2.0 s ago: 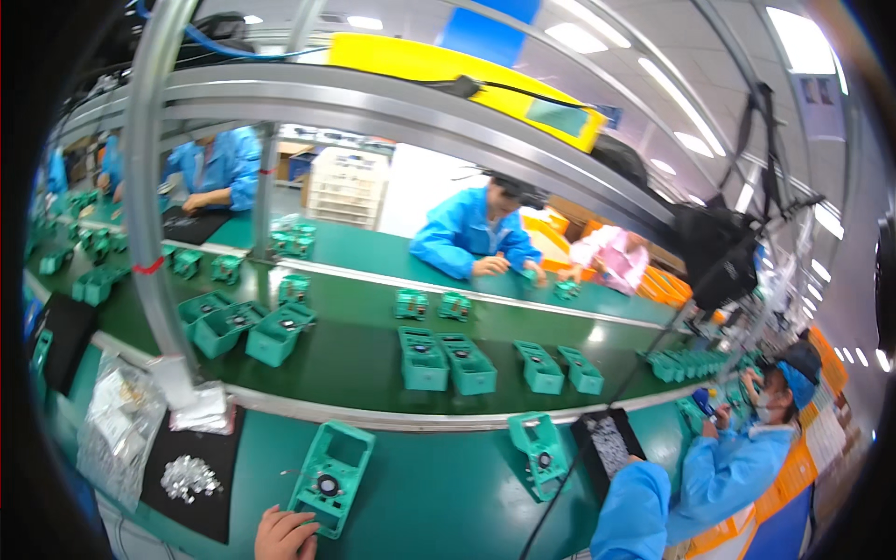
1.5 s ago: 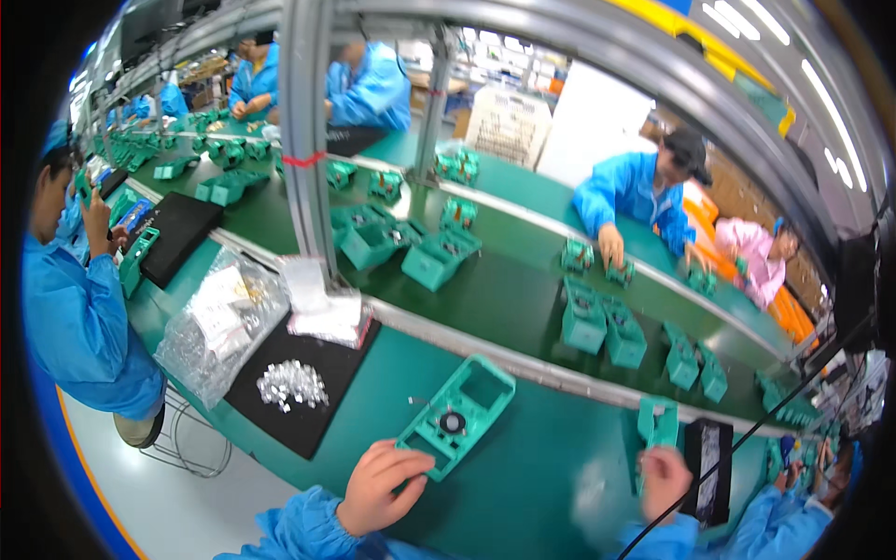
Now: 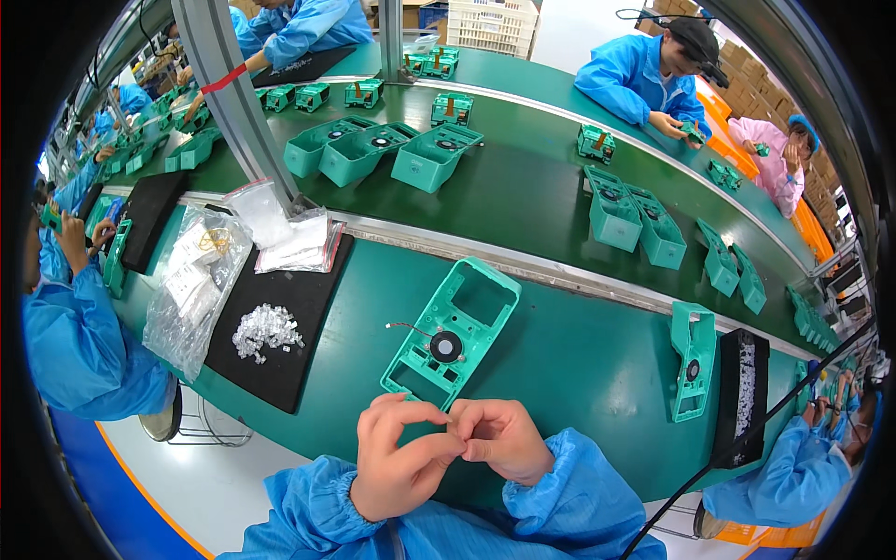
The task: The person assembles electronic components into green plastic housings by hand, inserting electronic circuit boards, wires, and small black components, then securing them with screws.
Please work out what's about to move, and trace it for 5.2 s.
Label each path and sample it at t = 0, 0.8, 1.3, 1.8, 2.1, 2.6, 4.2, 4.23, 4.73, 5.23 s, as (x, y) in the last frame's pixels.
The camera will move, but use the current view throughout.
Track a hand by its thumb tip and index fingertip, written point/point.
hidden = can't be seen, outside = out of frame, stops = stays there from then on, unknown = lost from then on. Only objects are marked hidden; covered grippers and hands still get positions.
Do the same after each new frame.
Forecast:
green plastic housing with speaker: (452, 336) (460, 329) (463, 324) (463, 324) (463, 322) (446, 322) (584, 201) stops
left hand: (456, 446)/(455, 446) (438, 387)/(446, 384) (434, 383)/(442, 378) (436, 386)/(443, 376) (439, 384)/(444, 377) (431, 382)/(438, 375) (279, 369)/(277, 366) (285, 375)/(282, 373) (425, 467)/(435, 463) (436, 458)/(439, 440)
right hand: (463, 454)/(459, 442) (486, 299)/(508, 263) (477, 301)/(500, 267) (478, 302)/(499, 268) (479, 302)/(498, 270) (469, 289)/(461, 287) (462, 348)/(433, 340) (452, 358)/(421, 347) (442, 468)/(437, 461) (477, 407)/(481, 403)

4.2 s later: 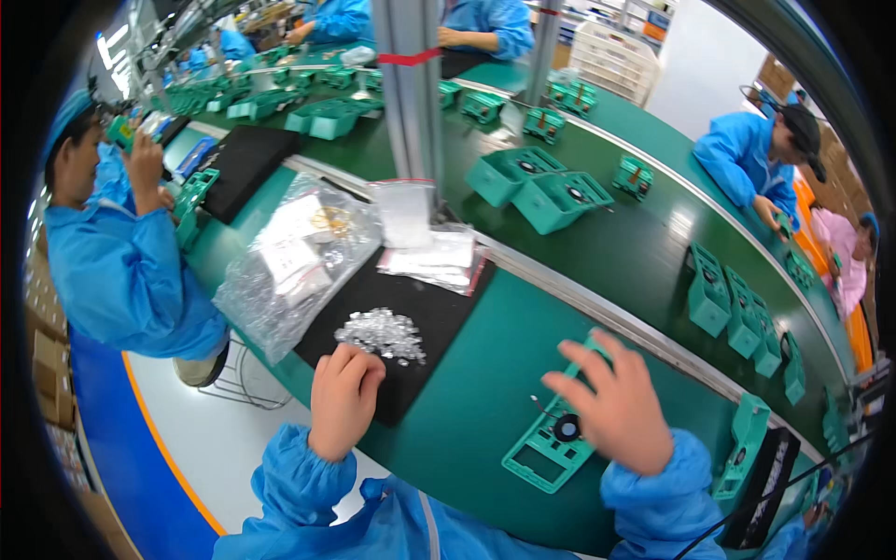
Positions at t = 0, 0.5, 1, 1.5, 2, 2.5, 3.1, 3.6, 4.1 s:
green plastic housing with speaker: (564, 421) (564, 421) (564, 421) (573, 416) (575, 414) (572, 413) (692, 281) (712, 288) (712, 288)
green plastic housing with speaker: (560, 200) (560, 200) (560, 200) (560, 200) (560, 200) (560, 200) (560, 200) (609, 217) (584, 414)
left hand: (391, 381)/(390, 380) (527, 504)/(535, 501) (529, 495)/(539, 479) (517, 481)/(535, 471) (518, 482)/(535, 471) (516, 477)/(531, 467) (514, 466)/(531, 445) (444, 436)/(451, 420) (366, 368)/(363, 360)
right hand: (575, 408)/(556, 393) (539, 507)/(544, 502) (588, 457)/(593, 454) (598, 405)/(604, 410) (599, 404)/(604, 406) (584, 376)/(574, 364) (702, 298)/(701, 293) (623, 232)/(619, 239) (602, 373)/(587, 375)

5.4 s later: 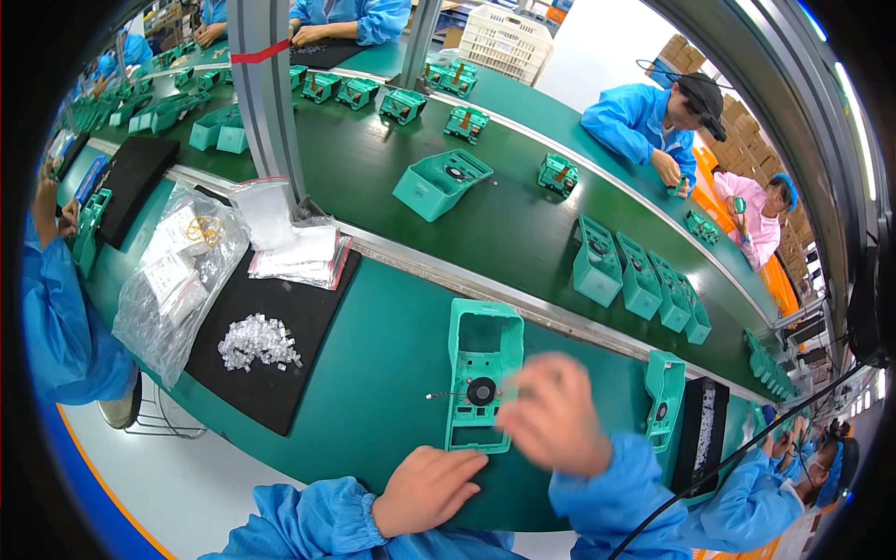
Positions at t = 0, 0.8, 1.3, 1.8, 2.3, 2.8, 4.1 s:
green plastic housing with speaker: (483, 378) (483, 376) (530, 250) (575, 250) stops
green plastic housing with speaker: (440, 183) (440, 183) (440, 183) (446, 181) (421, 388) (431, 413) (478, 392)
left hand: (476, 488)/(486, 467) (479, 482)/(486, 455) (280, 404)/(279, 380) (262, 376)/(250, 360) (254, 382)/(246, 366) (253, 370)/(250, 366) (446, 481)/(466, 460)
right hand: (501, 421)/(509, 412) (493, 346)/(492, 334) (564, 273)/(565, 265) (497, 199)/(512, 206) (499, 328)/(473, 333) (486, 385)/(458, 377) (497, 378)/(504, 379)

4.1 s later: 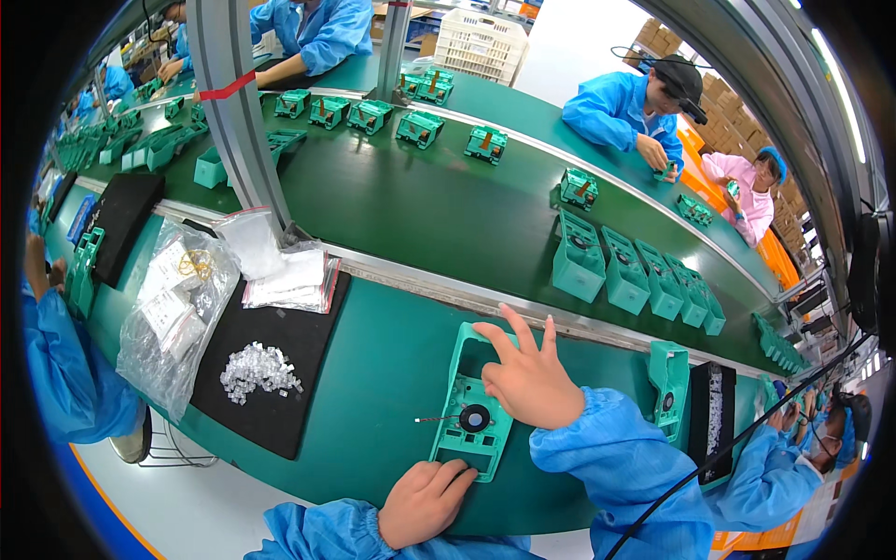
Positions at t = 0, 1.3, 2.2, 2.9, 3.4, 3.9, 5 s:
green plastic housing with speaker: (476, 405) (475, 404) (474, 401) (483, 400) (471, 396) (458, 386) (465, 386)
handful of small clear plastic parts: hidden hidden hidden hidden (702, 434) (694, 401) (713, 419)
left hand: (456, 495)/(473, 473) (461, 492)/(475, 472) (455, 487)/(472, 470) (446, 486)/(467, 469) (431, 468)/(443, 455) (427, 461)/(436, 447) (431, 461)/(440, 447)
right hand: (496, 388)/(503, 388) (501, 385)/(498, 381) (493, 385)/(492, 378) (505, 353)/(491, 347) (700, 422)/(710, 419) (677, 395)/(694, 394) (733, 404)/(725, 405)

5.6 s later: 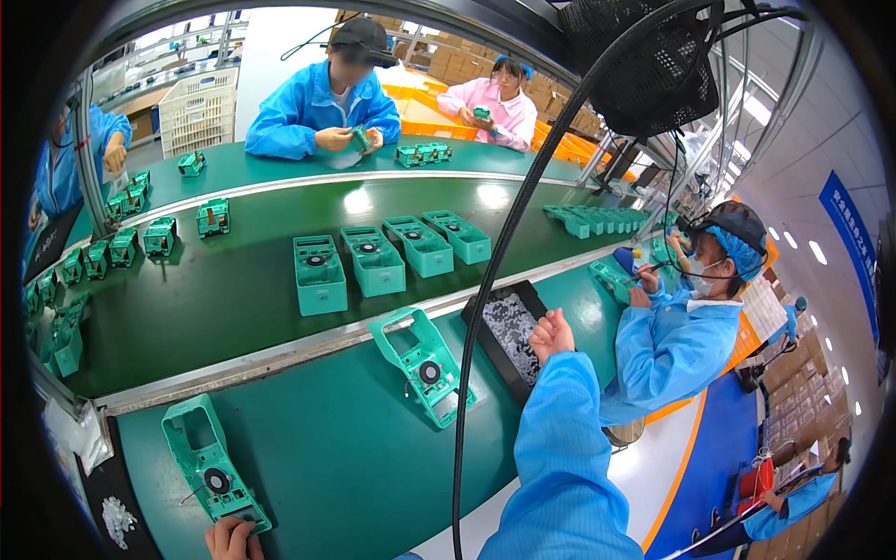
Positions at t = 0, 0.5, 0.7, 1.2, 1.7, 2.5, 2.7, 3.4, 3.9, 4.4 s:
handful of small clear plastic parts: (547, 335) (550, 336) (551, 336) (551, 336) (553, 336) hidden hidden (105, 460) (103, 471) (116, 512)
left hand: (251, 539)/(248, 523) (252, 540)/(248, 525) (252, 540)/(248, 526) (252, 540)/(248, 525) (254, 540)/(250, 525) (291, 541)/(281, 527) (258, 555)/(243, 541) (138, 546)/(125, 537) (139, 544)/(126, 535) unknown
right hand: (558, 306)/(550, 313) (564, 309)/(556, 315) (561, 308)/(556, 312) (547, 319)/(553, 306) (553, 317)/(558, 307) (621, 291)/(617, 322) (491, 385)/(484, 399) (100, 440)/(95, 435) (101, 449)/(93, 448) (86, 443)/(81, 444)

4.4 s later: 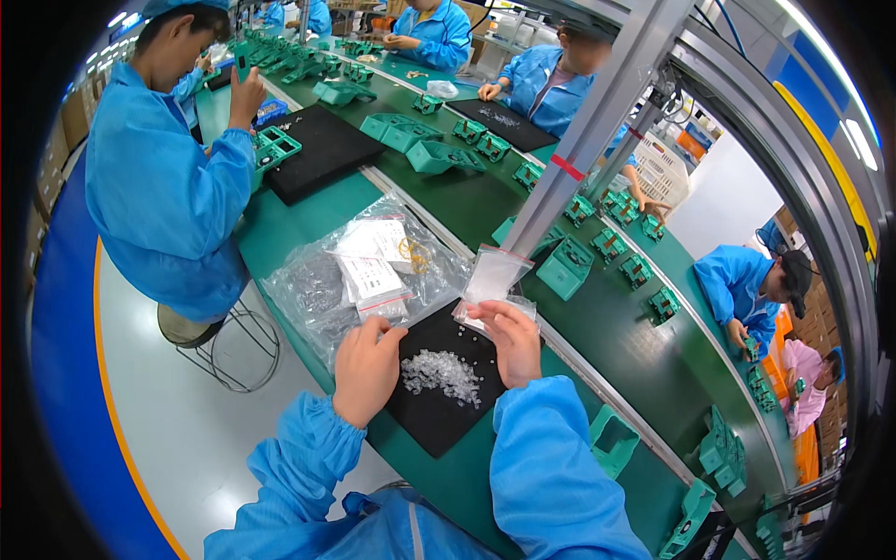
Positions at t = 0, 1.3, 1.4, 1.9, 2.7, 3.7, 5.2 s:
clear plastic bag of packets: (367, 277) (363, 262) (369, 259) (361, 260) (380, 280) stops
left hand: (392, 349)/(401, 338) (366, 320)/(374, 317) (362, 323)/(372, 314) (344, 314)/(343, 313) (552, 536)/(555, 531) (545, 502)/(544, 500) (549, 490)/(559, 489)
right hand: (496, 315)/(481, 303) (609, 473)/(604, 469) (613, 478)/(608, 474) (623, 472)/(618, 468) (559, 536)/(574, 532) (595, 489)/(602, 491) (611, 431)/(610, 420)

